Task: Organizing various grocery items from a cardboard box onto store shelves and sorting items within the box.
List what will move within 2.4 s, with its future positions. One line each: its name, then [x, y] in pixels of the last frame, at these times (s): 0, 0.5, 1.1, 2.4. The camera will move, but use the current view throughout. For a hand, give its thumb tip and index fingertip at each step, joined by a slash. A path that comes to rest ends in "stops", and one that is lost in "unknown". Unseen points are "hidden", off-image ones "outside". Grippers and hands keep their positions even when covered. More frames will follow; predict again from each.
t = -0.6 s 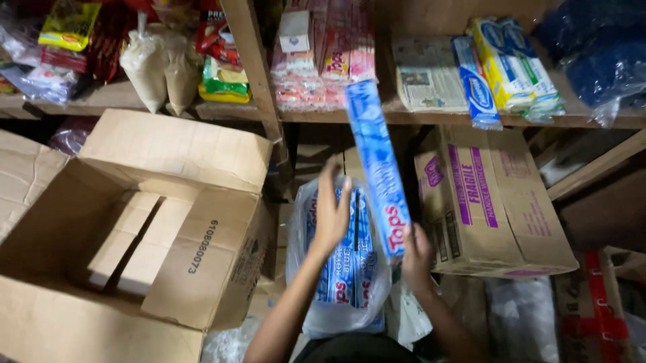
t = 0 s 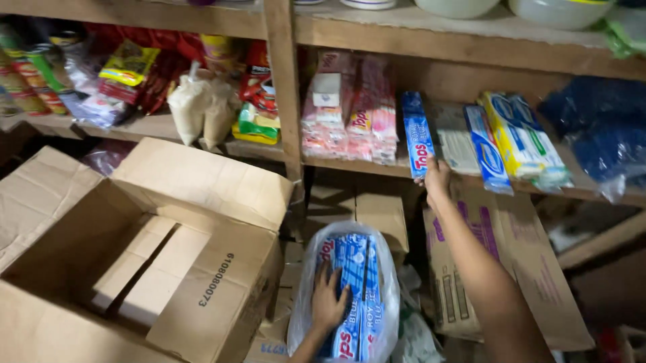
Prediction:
long blue Tops detergent bar pack: [417, 136] [408, 124] stops
left hand: [347, 285]/[337, 266] [344, 278]/[339, 263] [347, 280]/[343, 267] [372, 320]/[342, 281]
right hand: [431, 151]/[422, 162] [413, 136]/[410, 146] [432, 149]/[440, 146] [496, 177]/[493, 163]

